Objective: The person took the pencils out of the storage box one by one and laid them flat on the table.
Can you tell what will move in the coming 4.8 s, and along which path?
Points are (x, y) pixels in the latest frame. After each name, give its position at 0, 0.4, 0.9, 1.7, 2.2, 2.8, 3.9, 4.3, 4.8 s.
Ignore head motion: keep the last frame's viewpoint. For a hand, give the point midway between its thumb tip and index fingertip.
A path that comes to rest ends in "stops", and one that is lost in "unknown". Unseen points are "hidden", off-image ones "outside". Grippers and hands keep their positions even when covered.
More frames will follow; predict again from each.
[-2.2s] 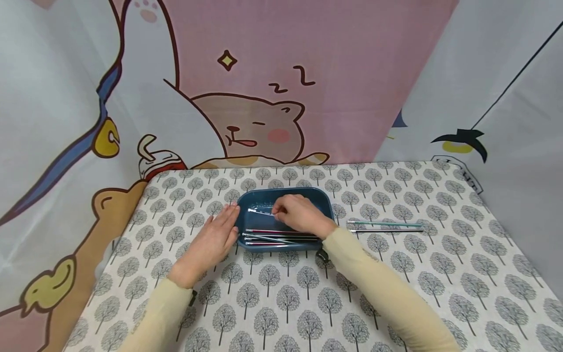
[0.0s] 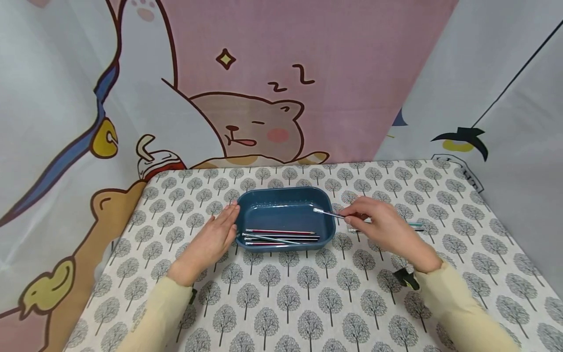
dark blue pencil: (350, 219) (369, 223) (384, 227) (387, 231) (389, 235) (389, 238) stops
right hand: (350, 218) (367, 223) (383, 228) (388, 233) (386, 236) stops

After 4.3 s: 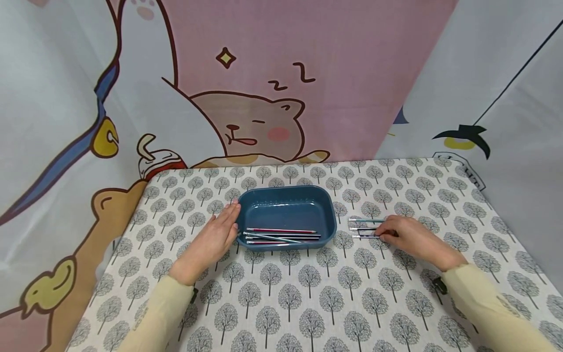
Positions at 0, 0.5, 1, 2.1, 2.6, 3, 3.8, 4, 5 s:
right hand: (385, 237) (384, 236) (384, 228) (309, 209) (274, 212) (268, 214) (267, 222) (268, 224) (276, 233)

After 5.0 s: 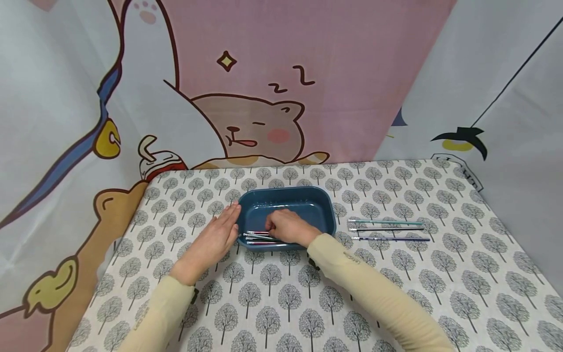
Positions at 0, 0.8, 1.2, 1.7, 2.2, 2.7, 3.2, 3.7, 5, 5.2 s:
red pencil: (282, 233) (282, 232) (281, 227) (283, 220) (286, 216) (294, 212) (313, 214) (338, 218) (377, 236) (383, 240)
right hand: (275, 234) (274, 231) (274, 226) (278, 219) (281, 214) (291, 212) (312, 213) (336, 216) (373, 235) (377, 239)

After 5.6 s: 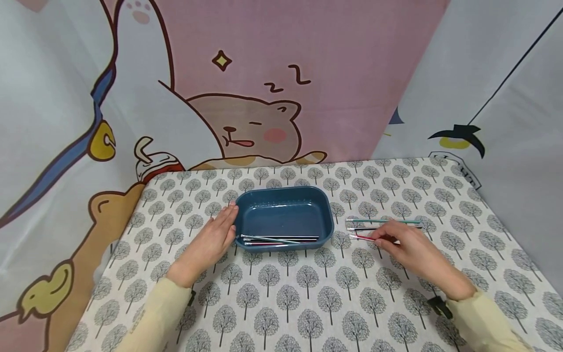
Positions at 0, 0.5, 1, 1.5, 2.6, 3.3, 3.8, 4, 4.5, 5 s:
right hand: (381, 242) (383, 244) (384, 245) (383, 246) (383, 249) (384, 249) (383, 249) (384, 248) (371, 237) (331, 226)

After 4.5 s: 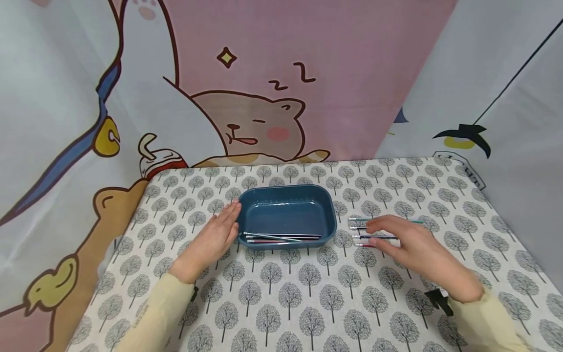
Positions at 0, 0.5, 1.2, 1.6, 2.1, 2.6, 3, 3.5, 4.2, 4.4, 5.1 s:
right hand: (374, 237) (334, 225) (284, 212) (270, 211) (261, 217) (258, 225) (259, 230) (263, 236) (266, 239) (268, 237) (270, 231)

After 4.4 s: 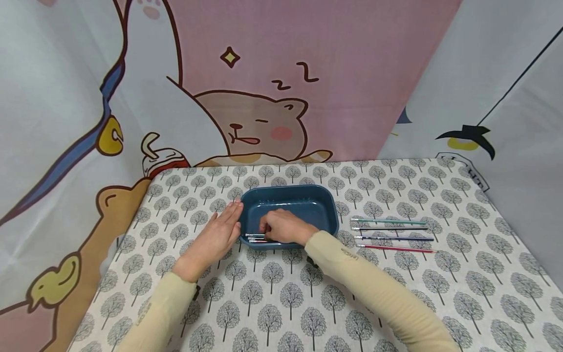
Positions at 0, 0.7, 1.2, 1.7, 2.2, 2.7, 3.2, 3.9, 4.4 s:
teal pencil: (281, 237) (284, 231) (287, 226) (289, 222) (291, 218) (296, 215) (309, 215) (337, 218) (359, 220)
right hand: (269, 237) (272, 230) (276, 226) (279, 221) (283, 215) (290, 213) (303, 214) (332, 217) (353, 218)

